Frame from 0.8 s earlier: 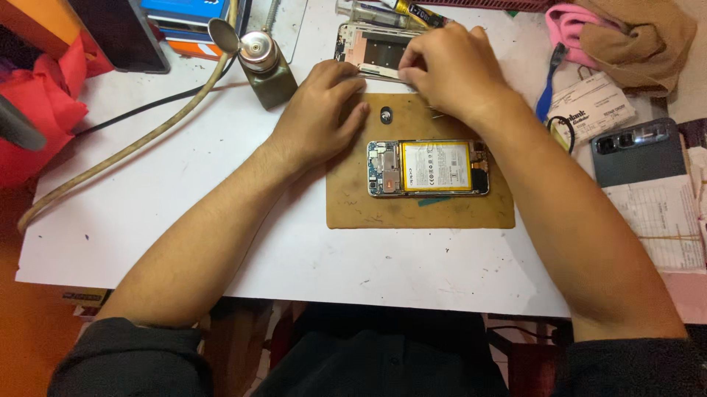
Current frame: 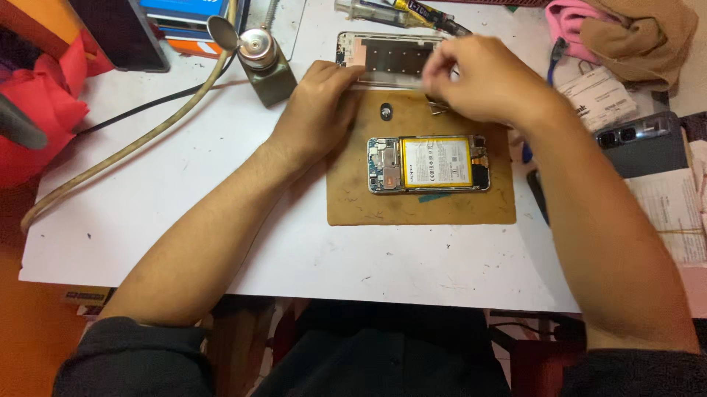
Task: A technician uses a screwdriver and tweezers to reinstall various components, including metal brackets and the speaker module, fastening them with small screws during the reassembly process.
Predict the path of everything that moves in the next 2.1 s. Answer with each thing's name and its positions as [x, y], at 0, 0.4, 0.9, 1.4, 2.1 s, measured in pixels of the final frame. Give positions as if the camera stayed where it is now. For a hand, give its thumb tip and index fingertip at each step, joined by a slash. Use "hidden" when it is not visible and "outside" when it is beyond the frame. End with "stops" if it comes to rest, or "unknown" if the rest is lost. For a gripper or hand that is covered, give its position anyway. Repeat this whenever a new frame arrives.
pink phone back cover: [393, 61] [390, 61] [405, 42] [428, 72] [431, 164]
left hand: [349, 94]/[364, 70] [355, 86]/[357, 89] [341, 61]/[342, 67] [397, 108]/[401, 108] [381, 158]/[394, 134]
right hand: [435, 81]/[427, 87] [473, 116]/[474, 108] [482, 95]/[479, 77] [480, 79]/[453, 57] [456, 162]/[437, 129]

